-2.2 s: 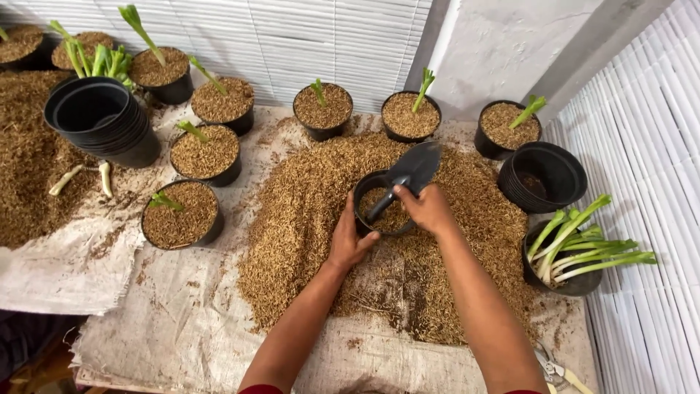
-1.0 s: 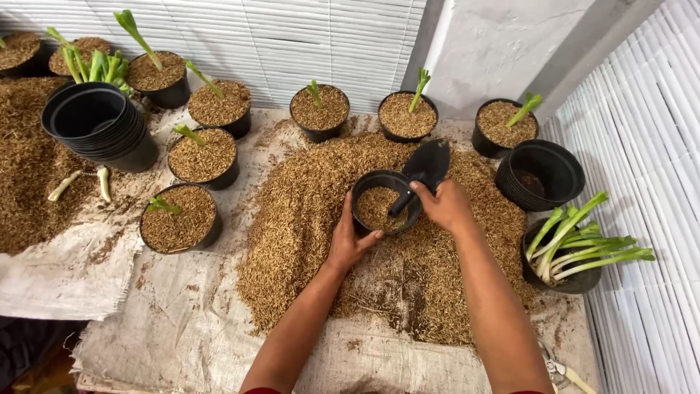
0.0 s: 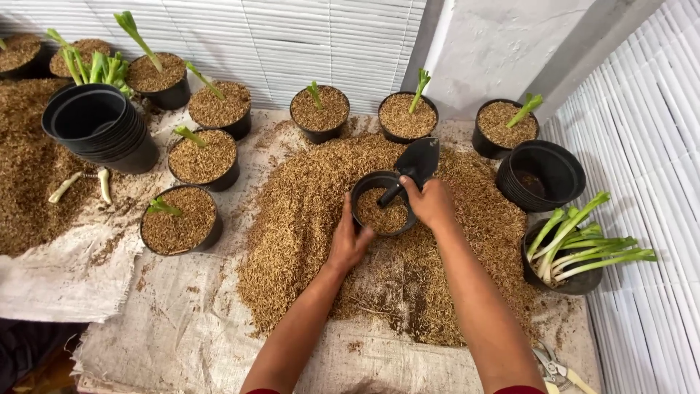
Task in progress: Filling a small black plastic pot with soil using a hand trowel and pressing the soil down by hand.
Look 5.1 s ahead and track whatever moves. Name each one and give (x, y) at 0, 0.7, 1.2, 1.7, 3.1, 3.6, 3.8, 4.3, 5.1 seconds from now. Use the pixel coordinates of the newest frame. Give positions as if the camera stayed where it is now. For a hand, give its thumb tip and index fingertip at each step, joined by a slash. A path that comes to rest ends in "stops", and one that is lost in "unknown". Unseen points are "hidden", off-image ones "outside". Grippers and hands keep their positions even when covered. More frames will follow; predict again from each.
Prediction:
black hand trowel: (410, 172) (390, 169) (387, 175) (398, 181) (419, 173) (388, 177) (398, 173) (403, 169) (416, 179)
left hand: (376, 227)/(350, 191) (382, 234)/(349, 193) (388, 238)/(351, 192) (387, 238)/(349, 193) (386, 236)/(349, 190) (387, 238)/(351, 192) (387, 237)/(350, 191) stops
right hand: (405, 180)/(418, 211) (381, 178)/(396, 207) (378, 186)/(398, 213) (388, 188)/(414, 216) (412, 182)/(431, 211) (380, 186)/(400, 215) (389, 182)/(410, 211) (400, 175)/(416, 203) (406, 189)/(426, 219)

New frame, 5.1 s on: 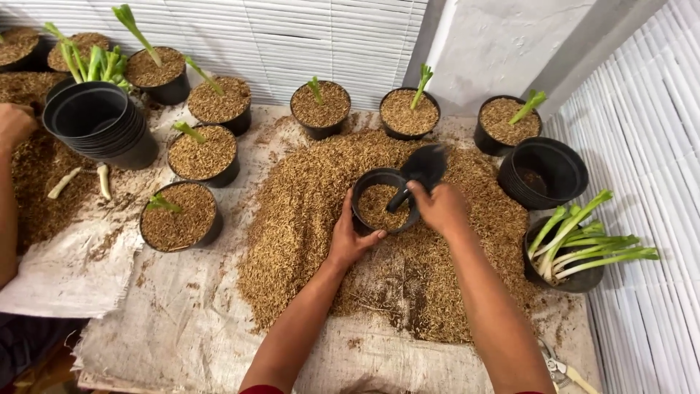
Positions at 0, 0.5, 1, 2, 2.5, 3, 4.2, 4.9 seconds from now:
black hand trowel: (417, 176) (403, 182) (403, 168) (408, 162) (427, 168) (429, 177) (395, 172) (407, 160)
right hand: (407, 187)/(426, 217) (394, 193)/(416, 223) (391, 178)/(408, 209) (402, 170)/(415, 201) (419, 177)/(435, 206) (419, 186)/(441, 216) (388, 185)/(395, 213) (400, 172)/(404, 202)

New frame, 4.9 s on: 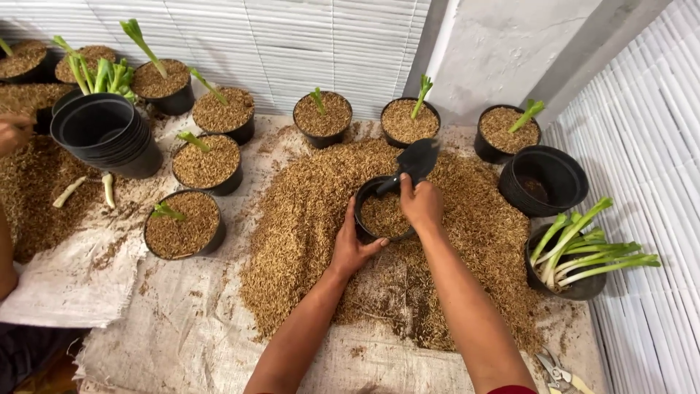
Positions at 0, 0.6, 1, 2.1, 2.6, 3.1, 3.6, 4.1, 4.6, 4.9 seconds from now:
black hand trowel: (409, 167) (417, 167) (426, 176) (465, 169) (459, 209) (475, 205) (434, 197) (441, 196) (457, 189) (443, 191)
left hand: (393, 240)/(354, 193) (391, 241)/(352, 193) (392, 240)/(354, 192) (394, 249)/(357, 194) (391, 248)/(364, 215) (391, 250)/(361, 212) (391, 249)/(358, 211) (391, 251)/(358, 207) (392, 248)/(345, 194) (392, 248)/(346, 195)
right hand: (402, 179)/(407, 209) (412, 179)/(416, 208) (418, 187)/(429, 216) (455, 178)/(454, 180) (468, 228)/(476, 227) (488, 224)/(492, 226) (442, 208)/(444, 197) (447, 205)/(448, 193) (472, 202)/(473, 192) (465, 199)/(462, 190)

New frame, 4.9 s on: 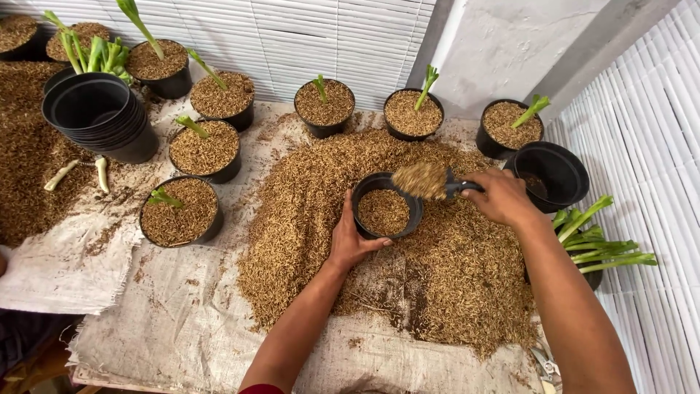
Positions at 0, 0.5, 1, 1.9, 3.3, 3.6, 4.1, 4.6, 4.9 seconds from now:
black hand trowel: (444, 185) (433, 194) (412, 193) (426, 179) (389, 192) (400, 183) (402, 187) (415, 184) (407, 184)
right hand: (466, 193)/(463, 184) (457, 198)/(451, 185) (439, 199)/(433, 187) (410, 190)/(411, 190) (378, 190)/(391, 213) (391, 189)/(405, 217) (401, 198)/(408, 221) (412, 196)/(423, 216) (400, 197)/(405, 214)

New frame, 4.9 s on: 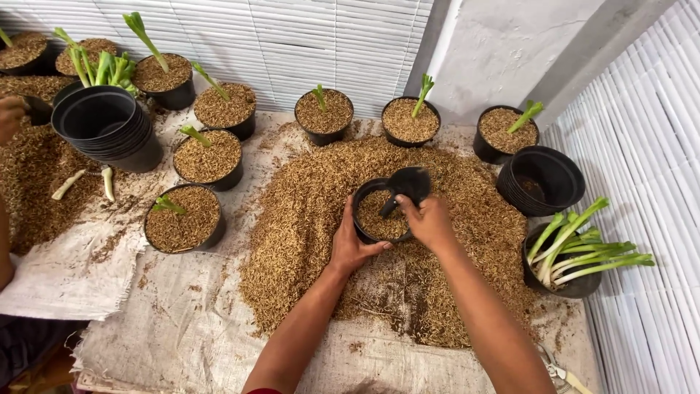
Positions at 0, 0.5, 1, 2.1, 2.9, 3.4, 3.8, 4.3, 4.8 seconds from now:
black hand trowel: (405, 189) (396, 191) (396, 192) (402, 191) (404, 191) (475, 172) (466, 227) (461, 222) (461, 222)
right hand: (399, 202)/(404, 219) (394, 200)/(405, 228) (390, 204)/(407, 229) (397, 203)/(409, 226) (400, 201)/(413, 226) (460, 182)/(457, 188) (466, 230)/(474, 226) (418, 215)/(410, 205) (401, 234)/(401, 234)

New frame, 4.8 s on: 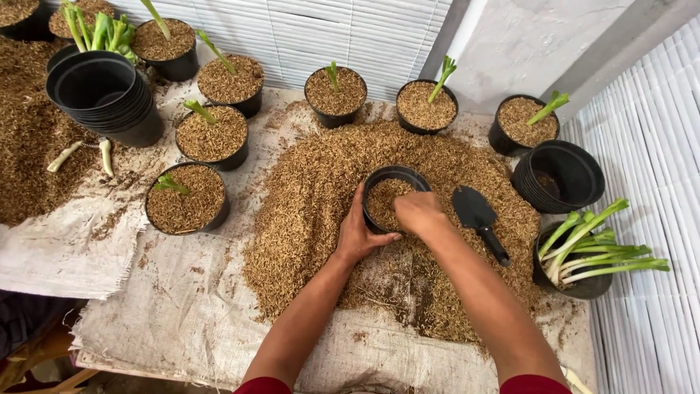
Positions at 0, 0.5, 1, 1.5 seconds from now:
right hand: (411, 224)/(410, 224) (406, 221)/(406, 220) (411, 221)/(410, 222) (417, 218)/(396, 204)

